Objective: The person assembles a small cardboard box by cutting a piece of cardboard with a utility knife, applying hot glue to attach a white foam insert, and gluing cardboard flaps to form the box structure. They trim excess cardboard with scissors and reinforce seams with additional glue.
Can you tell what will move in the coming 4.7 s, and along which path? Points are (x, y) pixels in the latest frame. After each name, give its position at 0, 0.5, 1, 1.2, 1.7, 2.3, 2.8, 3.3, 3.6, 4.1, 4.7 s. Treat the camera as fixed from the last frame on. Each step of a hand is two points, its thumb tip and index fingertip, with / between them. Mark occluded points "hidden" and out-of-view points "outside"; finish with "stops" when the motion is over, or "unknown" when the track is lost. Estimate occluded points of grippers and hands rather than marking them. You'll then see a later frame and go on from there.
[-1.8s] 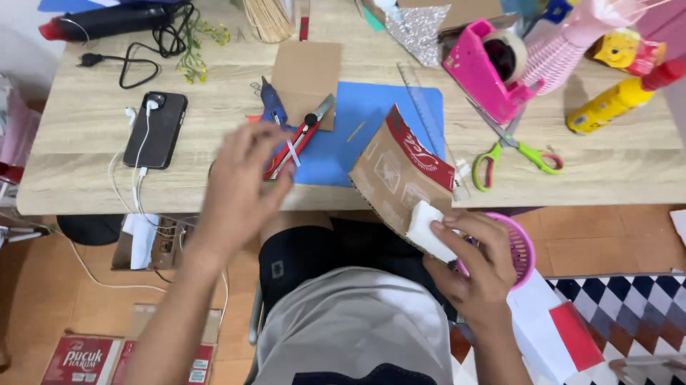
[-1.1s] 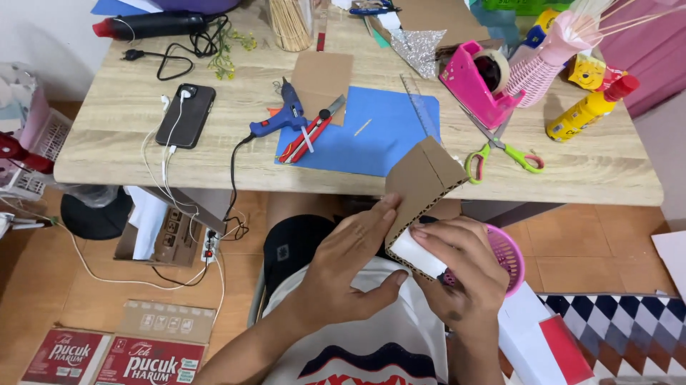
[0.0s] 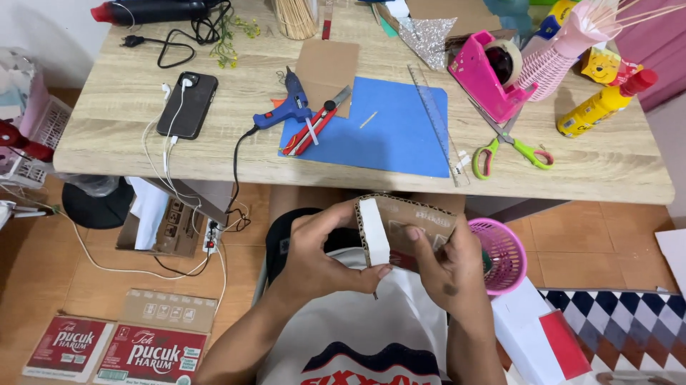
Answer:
folded cardboard box with white foam insert: (403, 229) (397, 235) (393, 240) (406, 235) (385, 238) (374, 241) (397, 206) (420, 139) (410, 127) (406, 127) (393, 128)
blue hot glue gun: (292, 105) (292, 105) (292, 105) (292, 105) (292, 105) (292, 105) (292, 105) (294, 102) (279, 94) (366, 166) (361, 155)
left hand: (386, 265)/(371, 207) (398, 262)/(377, 206) (398, 261)/(383, 196) (405, 261)/(388, 197) (388, 248)/(381, 214) (398, 247)/(362, 237) (398, 219)/(367, 213) (282, 123)/(283, 92) (283, 113)/(267, 100) (372, 174)/(365, 172) (379, 157)/(342, 168)
right hand: (414, 230)/(421, 217) (410, 248)/(415, 226) (406, 274)/(405, 231) (404, 261)/(416, 222) (400, 251)/(396, 218) (392, 246)/(391, 205) (391, 228)/(397, 186) (411, 173)/(393, 152) (408, 181)/(393, 163) (393, 182)/(397, 163) (409, 174)/(401, 165)

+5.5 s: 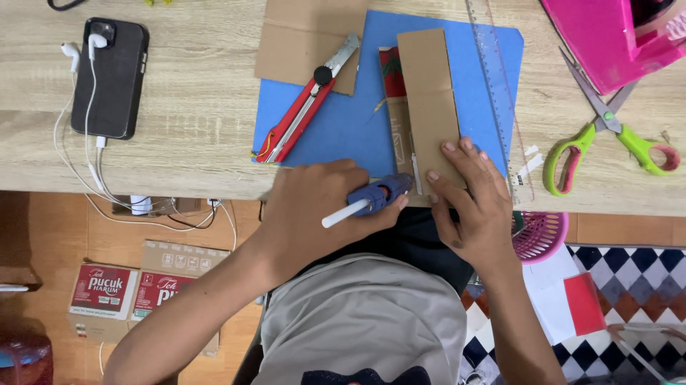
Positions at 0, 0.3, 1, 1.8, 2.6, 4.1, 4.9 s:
folded cardboard box with white foam insert: (423, 115) (424, 114) (424, 114) (425, 115) (422, 122) (383, 236) (382, 295)
blue hot glue gun: (378, 194) (380, 207) (372, 171) (368, 166) (346, 155) (249, 73) (249, 73)
left hand: (402, 200)/(352, 212) (404, 214)/(351, 228) (395, 177)/(337, 198) (388, 171)/(331, 193) (375, 172)/(319, 171) (394, 295)/(340, 263) (387, 333)/(368, 274)
right hand: (442, 188)/(432, 179) (440, 187)/(432, 177) (441, 187)/(432, 178) (439, 189)/(431, 178) (416, 206)/(436, 185) (371, 327)/(418, 292) (369, 342)/(400, 319)

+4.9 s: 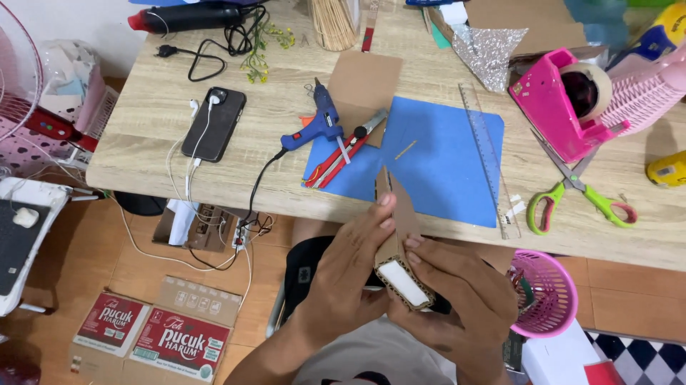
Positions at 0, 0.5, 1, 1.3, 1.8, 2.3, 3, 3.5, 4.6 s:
folded cardboard box with white foam insert: (399, 244) (396, 259) (387, 239) (359, 255) (377, 251) (400, 272) (386, 243) (403, 247) (459, 237)
left hand: (401, 273)/(392, 223) (403, 272)/(394, 224) (377, 271)/(384, 211) (348, 237)/(359, 202) (381, 268)/(369, 215) (399, 273)/(382, 237) (393, 267)/(367, 227) (391, 266)/(383, 232) (303, 166)/(298, 135)
right hand: (388, 282)/(410, 262) (391, 275)/(409, 256) (362, 265)/(395, 232) (395, 245)/(392, 222) (385, 321)/(406, 237) (382, 262)/(404, 249) (377, 263)/(397, 245) (379, 270)/(415, 239) (446, 240)/(451, 247)

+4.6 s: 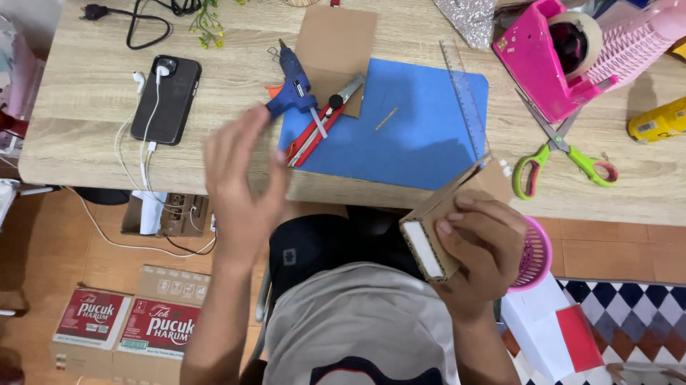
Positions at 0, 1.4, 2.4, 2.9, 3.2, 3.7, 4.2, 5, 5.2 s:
folded cardboard box with white foam insert: (452, 217) (546, 281) (533, 277) (530, 296) (523, 315) (514, 358) (460, 309) (454, 291) (416, 291)
blue hot glue gun: (293, 88) outside outside (259, 373) (225, 135) (238, 120) (233, 129) stops
left hand: (277, 148)/(267, 112) outside outside outside/(288, 328) (229, 166)/(210, 144) (242, 147)/(205, 108) (453, 384)/(423, 302) (463, 373)/(418, 281) (452, 361)/(401, 270)
right hand: (438, 220)/(444, 228) (469, 298)/(478, 299) (465, 305)/(460, 302) (504, 326)/(506, 314) (511, 328)/(514, 309) outside/(501, 318) (460, 372)/(453, 326) (460, 301)/(456, 286) (429, 305)/(454, 290)

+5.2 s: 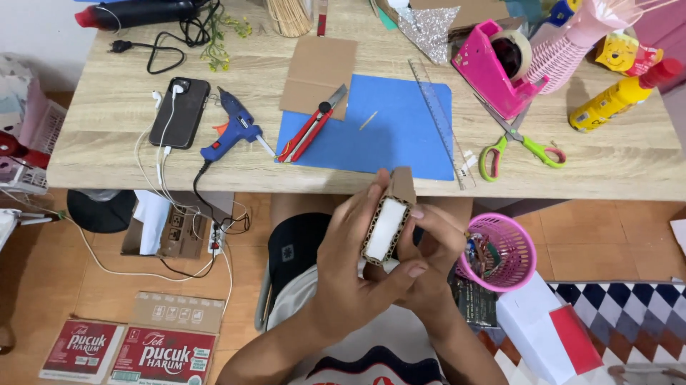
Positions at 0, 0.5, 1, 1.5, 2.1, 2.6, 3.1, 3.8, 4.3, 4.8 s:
folded cardboard box with white foam insert: (390, 217) (370, 243) (368, 238) (367, 253) (399, 253) (420, 231) (409, 227) (401, 250) stops
blue hot glue gun: (236, 124) (236, 124) (236, 124) (236, 124) (236, 124) (235, 122) (242, 218) (350, 234) (355, 232) (328, 230)
left hand: (421, 262)/(374, 189) (368, 221)/(366, 201) (367, 205)/(382, 197) (352, 229)/(368, 180) (377, 237)/(374, 141) (234, 152)/(222, 117) (270, 235)/(251, 209) (366, 252)/(330, 221) (315, 208)/(313, 226) (320, 203)/(308, 212)
right hand: (403, 237)/(421, 218) (385, 231)/(391, 199) (392, 213)/(389, 194) (411, 225)/(388, 193) (414, 198)/(364, 200) (445, 172)/(410, 143) (427, 157)/(386, 141) (414, 174)/(364, 171) stops

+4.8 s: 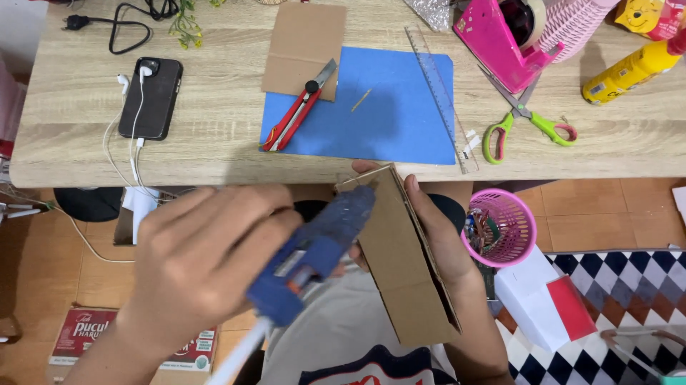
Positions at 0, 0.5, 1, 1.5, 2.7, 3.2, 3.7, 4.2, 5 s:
folded cardboard box with white foam insert: (402, 257) (404, 254) (404, 253) (409, 248) (379, 285) (356, 245) (329, 214) (321, 216) (341, 217)
blue hot glue gun: (313, 252) (177, 161) (221, 114) (220, 113) (220, 120) stops
left hand: (303, 217)/(291, 225) (197, 167)/(181, 172) (254, 136)/(202, 118) (224, 143)/(210, 116) (341, 309)/(367, 215) (366, 278)/(354, 199) (292, 202)/(302, 143) (280, 191)/(311, 143) (325, 191)/(344, 150)
right hand: (409, 172)/(353, 167) (422, 170)/(363, 160) (424, 177)/(365, 158) (433, 175)/(382, 151) (382, 219)/(343, 227) (344, 288)/(362, 206) (345, 277)/(368, 201) (327, 273)/(335, 203) (336, 265)/(347, 195)

